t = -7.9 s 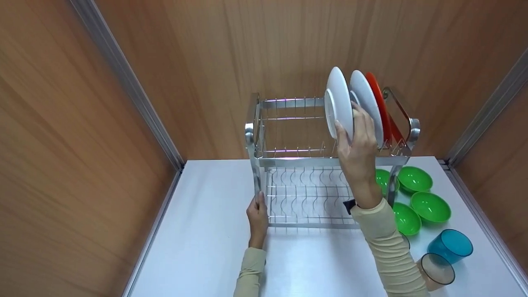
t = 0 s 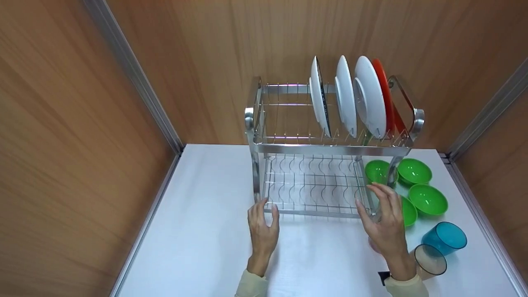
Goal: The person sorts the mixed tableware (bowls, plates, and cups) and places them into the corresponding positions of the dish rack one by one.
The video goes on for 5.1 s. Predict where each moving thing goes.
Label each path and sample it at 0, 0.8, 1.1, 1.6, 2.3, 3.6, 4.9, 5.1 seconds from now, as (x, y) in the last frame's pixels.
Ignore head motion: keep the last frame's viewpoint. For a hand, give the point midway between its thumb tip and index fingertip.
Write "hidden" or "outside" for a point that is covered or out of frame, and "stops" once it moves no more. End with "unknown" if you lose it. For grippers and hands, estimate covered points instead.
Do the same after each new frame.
pink translucent cup: hidden (383, 231) (383, 231) (383, 231) (384, 235) (376, 236) (349, 245) (347, 246)
left hand: (268, 203) (283, 215) (288, 220) (291, 224) (296, 227) (318, 230) (341, 247) (342, 246)
right hand: (359, 195) (369, 212) (375, 216) (373, 224) (376, 226) (369, 228) (351, 229) (349, 229)

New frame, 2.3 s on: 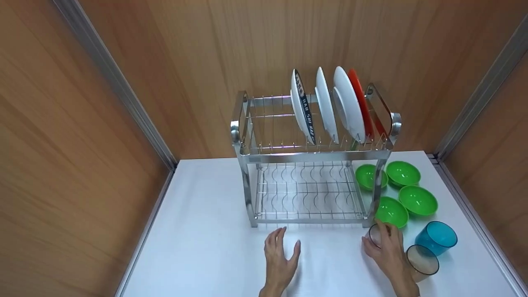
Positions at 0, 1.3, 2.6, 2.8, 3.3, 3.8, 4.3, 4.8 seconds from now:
pink translucent cup: (375, 238) (367, 240) (341, 251) (338, 251) (334, 250) (326, 245) (322, 238) (313, 224)
left hand: (289, 235) (311, 237) (334, 252) (334, 252) (331, 248) (325, 238) (325, 231) (316, 219)
right hand: (367, 230) (360, 232) (343, 234) (341, 234) (339, 234) (338, 234) (335, 240) (325, 236)

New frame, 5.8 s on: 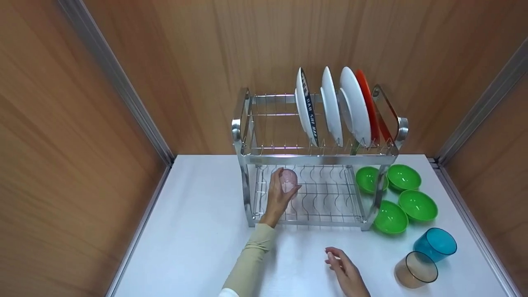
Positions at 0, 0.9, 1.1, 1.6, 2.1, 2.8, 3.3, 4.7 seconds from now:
pink translucent cup: (288, 181) (284, 170) (284, 170) (281, 168) (281, 168) stops
amber translucent cup: (416, 270) (416, 270) (416, 270) (416, 270) (416, 270) (416, 270) (418, 268) (396, 266)
left hand: (288, 177) (282, 166) (281, 163) (280, 163) (282, 163) (281, 162) (283, 172) (307, 216)
right hand: (324, 249) (330, 251) (331, 252) (339, 254) (355, 251) (389, 253) (409, 259) (393, 259)

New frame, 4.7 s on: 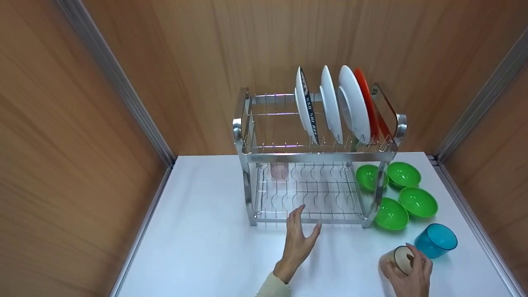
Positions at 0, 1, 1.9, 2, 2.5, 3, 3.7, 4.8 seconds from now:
amber translucent cup: (398, 262) (366, 255) (352, 250) (351, 251) (349, 250) (346, 250) (339, 242) (328, 221)
left hand: (309, 214) (330, 233) (345, 251) (345, 252) (345, 252) (341, 247) (343, 235) (334, 217)
right hand: (395, 255) (366, 246) (356, 237) (356, 237) (357, 236) (361, 238) (351, 242) (373, 241)

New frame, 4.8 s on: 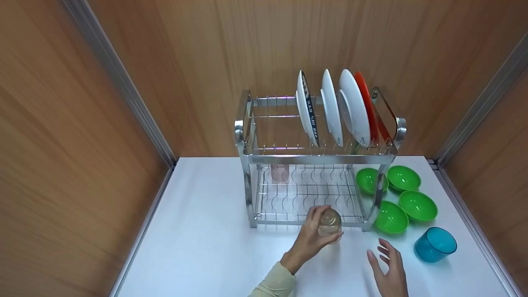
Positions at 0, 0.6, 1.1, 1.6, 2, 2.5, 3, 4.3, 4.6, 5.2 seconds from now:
amber translucent cup: (328, 223) (319, 207) (315, 196) (312, 186) (310, 179) (310, 173) (309, 172) (308, 165) (308, 164) (310, 170)
left hand: (334, 220) (323, 203) (318, 192) (314, 182) (313, 176) (311, 167) (310, 166) stops
right hand: (373, 244) (387, 244) (398, 243) (409, 241) (418, 238) (428, 235) (429, 235) (426, 235) (425, 236) (425, 242)

